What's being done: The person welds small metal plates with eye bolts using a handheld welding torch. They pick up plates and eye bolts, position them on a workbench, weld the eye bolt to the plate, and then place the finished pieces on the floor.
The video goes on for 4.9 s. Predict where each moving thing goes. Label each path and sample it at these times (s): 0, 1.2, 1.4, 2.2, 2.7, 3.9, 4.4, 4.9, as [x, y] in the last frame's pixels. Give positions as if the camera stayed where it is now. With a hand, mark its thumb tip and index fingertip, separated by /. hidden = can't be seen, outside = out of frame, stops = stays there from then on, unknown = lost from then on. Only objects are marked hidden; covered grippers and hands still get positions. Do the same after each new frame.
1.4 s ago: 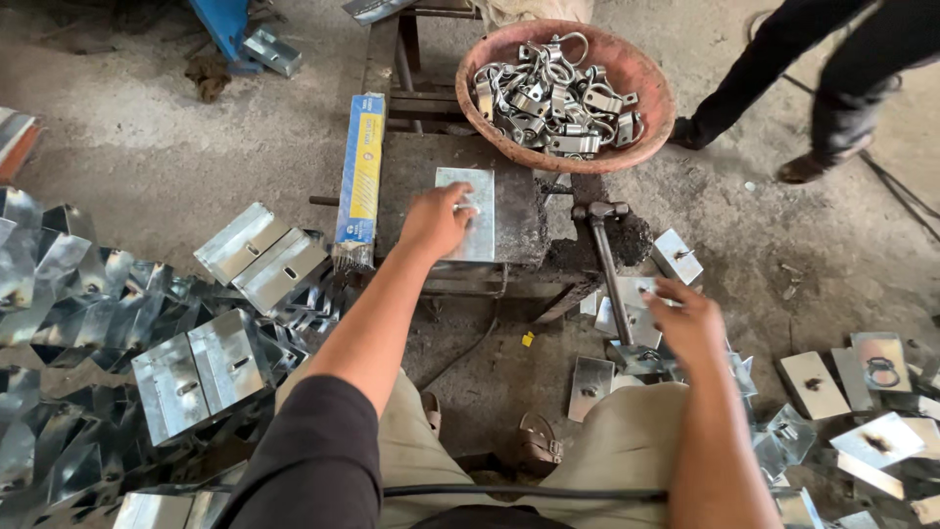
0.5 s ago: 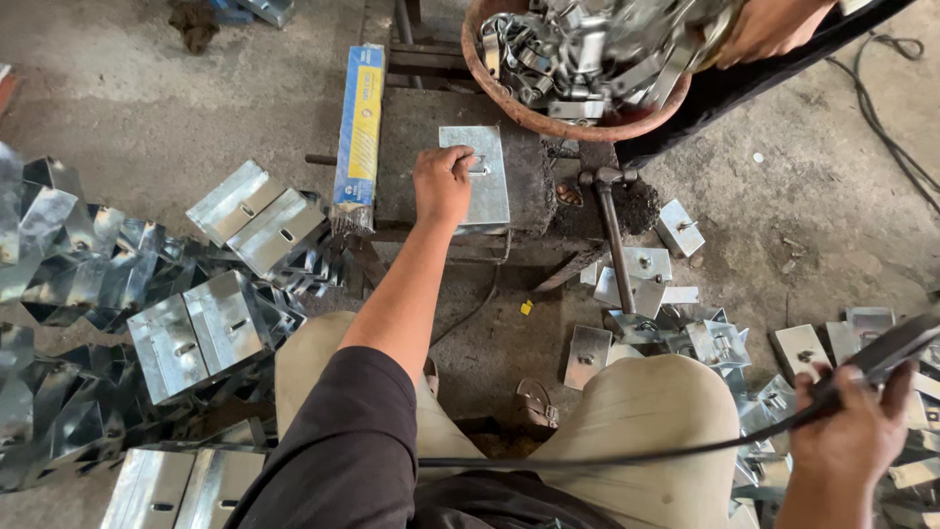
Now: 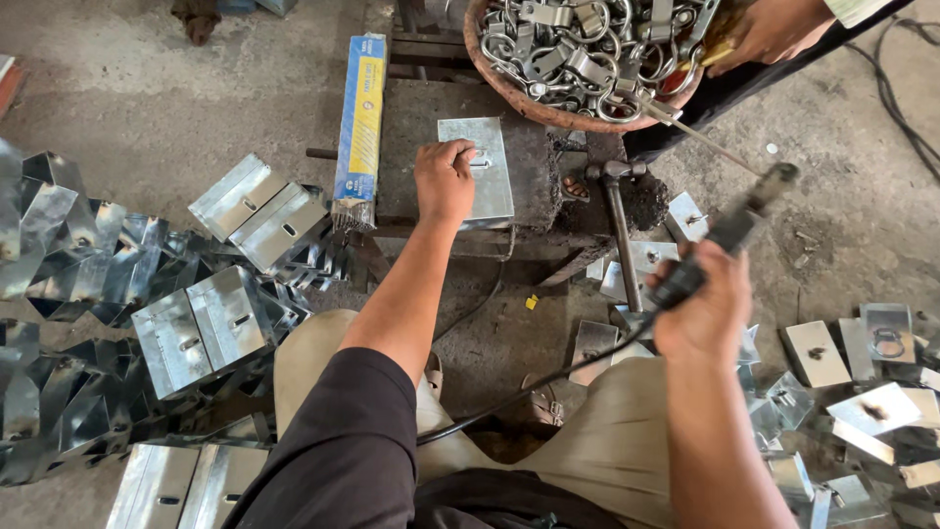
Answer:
galvanized metal plate with ring attached: [477, 170] [478, 162] [478, 162] [479, 161] [479, 158] [458, 169] [500, 176] [488, 201]
black welding electrode holder: [720, 240] [572, 226] [572, 227] [565, 228] [561, 222] [621, 222] [643, 220] [617, 241]
left hand: [468, 152]/[471, 147] [463, 149]/[465, 145] [461, 148]/[464, 144] [459, 148]/[464, 142] [455, 147]/[457, 135] [489, 200]/[421, 175] [428, 217]/[507, 218] [433, 242]/[428, 164]
right hand: [707, 251]/[710, 229] [533, 247]/[570, 218] [533, 247]/[572, 218] [529, 247]/[566, 216] [526, 248]/[564, 211] [582, 231]/[619, 209] [613, 224]/[640, 207] [594, 244]/[613, 232]

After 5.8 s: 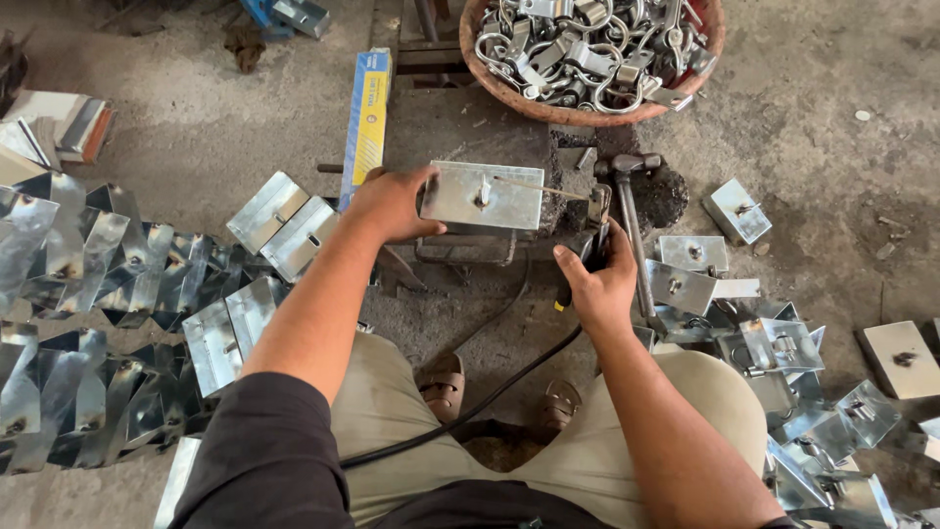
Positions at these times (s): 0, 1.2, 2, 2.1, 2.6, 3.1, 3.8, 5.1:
black welding electrode holder: [590, 240] [576, 242] [583, 237] [578, 238] [532, 241] [448, 294] [448, 284] [443, 278]
left hand: [438, 235]/[431, 166] [432, 232]/[430, 155] [431, 231]/[430, 173] [431, 231]/[429, 166] [505, 361]/[506, 317] [517, 383]/[529, 342] [521, 374]/[530, 328] [514, 366]/[517, 336]
right hand: [561, 248]/[590, 217] [550, 252]/[573, 224] [554, 251]/[571, 223] [556, 250]/[572, 221] [523, 253]/[549, 211] [450, 301]/[445, 264] [453, 293]/[443, 256] [444, 283]/[440, 245]

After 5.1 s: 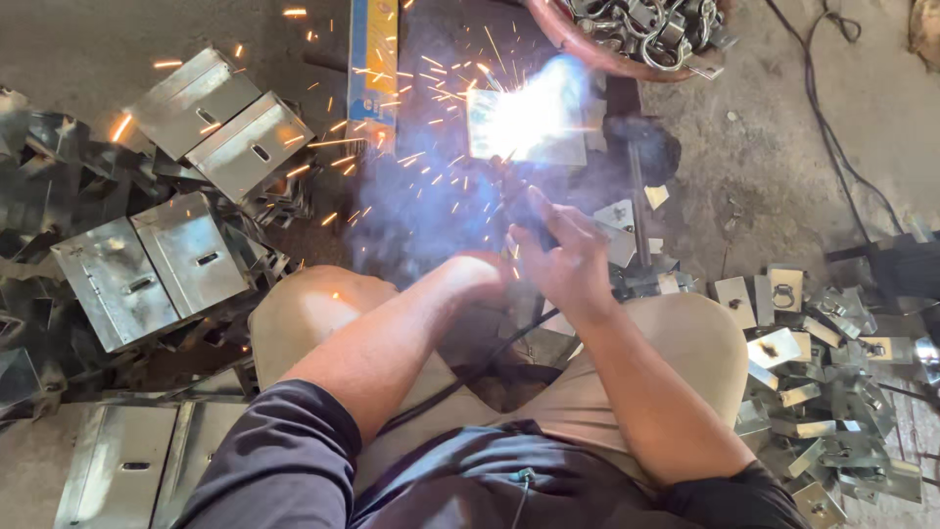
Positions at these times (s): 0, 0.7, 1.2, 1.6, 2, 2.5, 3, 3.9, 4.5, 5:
galvanized metal plate with ring attached: [526, 128] [521, 119] [587, 170] [653, 220] outside outside hidden hidden hidden hidden
black welding electrode holder: [529, 220] [753, 349] [669, 363] [663, 362] [667, 359] hidden hidden hidden hidden [696, 367]
ball-peen hammer: [636, 184] [636, 184] [636, 184] [636, 184] [636, 184] [636, 184] [630, 192] [613, 167] stops
slotted galvanized metal plate: hidden hidden hidden hidden hidden hidden hidden [215, 442] [231, 456] [192, 425]
left hand: [508, 315]/[504, 284] [467, 160]/[469, 52] unknown
right hand: [521, 225]/[541, 183] [773, 343]/[743, 336] [670, 355]/[654, 362] [668, 369]/[657, 382] [679, 375]/[667, 384] [769, 299]/[759, 307] [638, 246]/[638, 252] [616, 190]/[618, 197] [618, 186]/[621, 190] [597, 197]/[596, 200]

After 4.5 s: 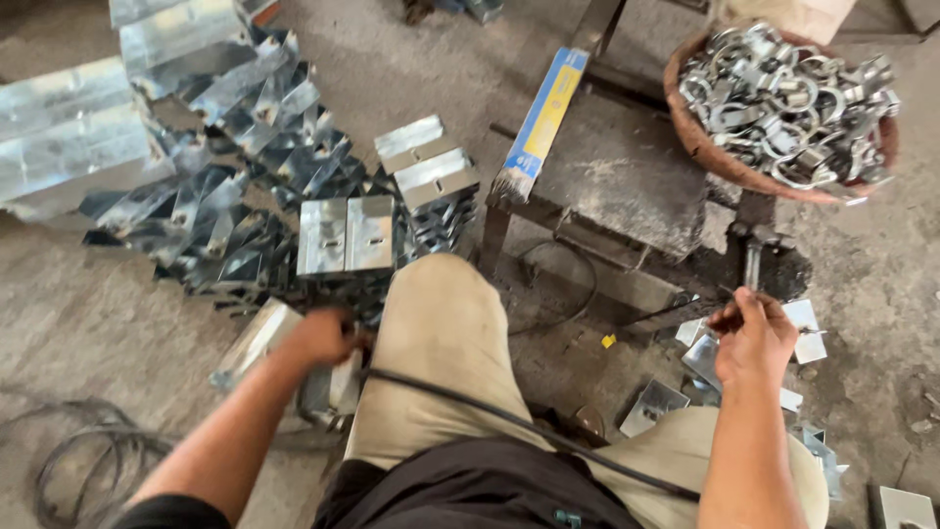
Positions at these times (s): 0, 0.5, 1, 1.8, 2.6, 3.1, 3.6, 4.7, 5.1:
ball-peen hammer: [754, 272] [751, 274] [782, 289] [786, 286] [856, 274] stops
slotted galvanized metal plate: [338, 375] [333, 339] [332, 333] [689, 264] [714, 220] [716, 202] [722, 218] stops
steel ring eye bolt with clip: hidden hidden hidden hidden hidden hidden [798, 170] [629, 174] [619, 175]
left hand: [367, 328]/[350, 323] [352, 346]/[327, 330] [326, 330]/[310, 328] [619, 256]/[596, 264] [656, 218]/[655, 213] [781, 216]/[795, 183] [792, 183]/[778, 171] [642, 154]/[633, 155] [635, 152]/[624, 156]
right hand: [742, 287]/[745, 292] [718, 294]/[716, 297] [722, 297]/[718, 300] [702, 298]/[699, 300] [636, 280]/[645, 274] [638, 268]/[645, 261] [671, 274]/[683, 265] outside outside

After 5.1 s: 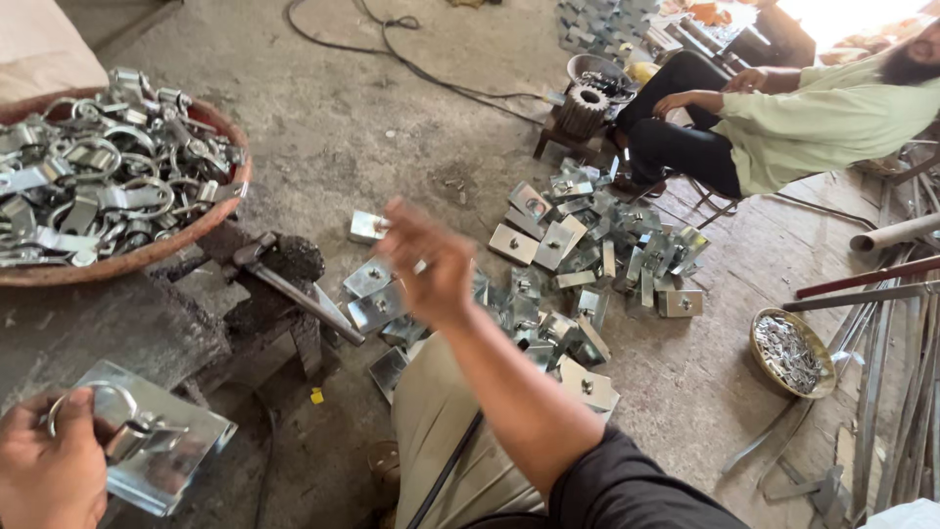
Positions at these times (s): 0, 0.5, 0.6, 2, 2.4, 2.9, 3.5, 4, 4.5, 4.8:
ball-peen hammer: [294, 291] [294, 291] [294, 291] [294, 291] [308, 315] [255, 346] [244, 397] [292, 334] [278, 337] [278, 337]
slotted galvanized metal plate: [150, 438] [150, 438] [150, 438] [150, 438] [163, 462] [174, 453] [171, 456] [79, 445] [153, 400] [131, 402]
steel ring eye bolt with clip: [106, 422] [112, 420] [114, 414] [167, 392] [186, 408] [199, 412] [196, 411] [187, 389] [179, 370] [171, 366]
left hand: [80, 398]/[79, 410] [96, 372]/[94, 380] [99, 372]/[97, 379] [142, 380]/[132, 387] [163, 379]/[150, 387] [168, 398]/[138, 391] [167, 400]/[145, 403] [183, 431]/[157, 428] [180, 364]/[168, 353] [166, 364]/[155, 361]
right hand: [392, 242]/[389, 217] [313, 405]/[302, 377] [314, 407]/[306, 382] [374, 323]/[379, 291] [375, 328]/[372, 291] [354, 339]/[367, 334] [350, 361]/[367, 355] [371, 324]/[374, 308] [382, 322]/[384, 295] [522, 304]/[534, 286]

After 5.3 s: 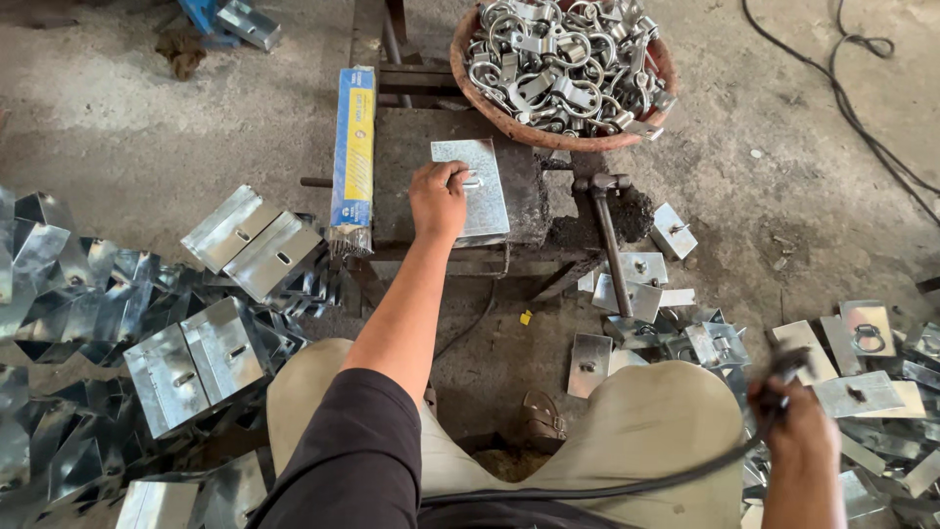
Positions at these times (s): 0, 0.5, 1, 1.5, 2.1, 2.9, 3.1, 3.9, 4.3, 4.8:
black welding electrode holder: [778, 389] [651, 237] [592, 237] [573, 239] [556, 240] [557, 237] [560, 236] [552, 237] [559, 233] [601, 234]
left hand: [460, 173]/[462, 167] [453, 171]/[457, 167] [451, 171]/[452, 166] [450, 170]/[451, 166] [448, 170]/[449, 165] [438, 179]/[447, 163] [442, 172]/[448, 158] [448, 167]/[451, 163] [445, 166]/[449, 159] [454, 193]/[418, 172]
right hand: [774, 372]/[771, 371] [648, 233]/[667, 219] [573, 277]/[619, 224] [554, 270]/[592, 227] [536, 270]/[573, 227] [541, 267]/[571, 222] [542, 265]/[571, 219] [532, 266]/[569, 223] [541, 258]/[574, 219] [614, 225]/[606, 220]

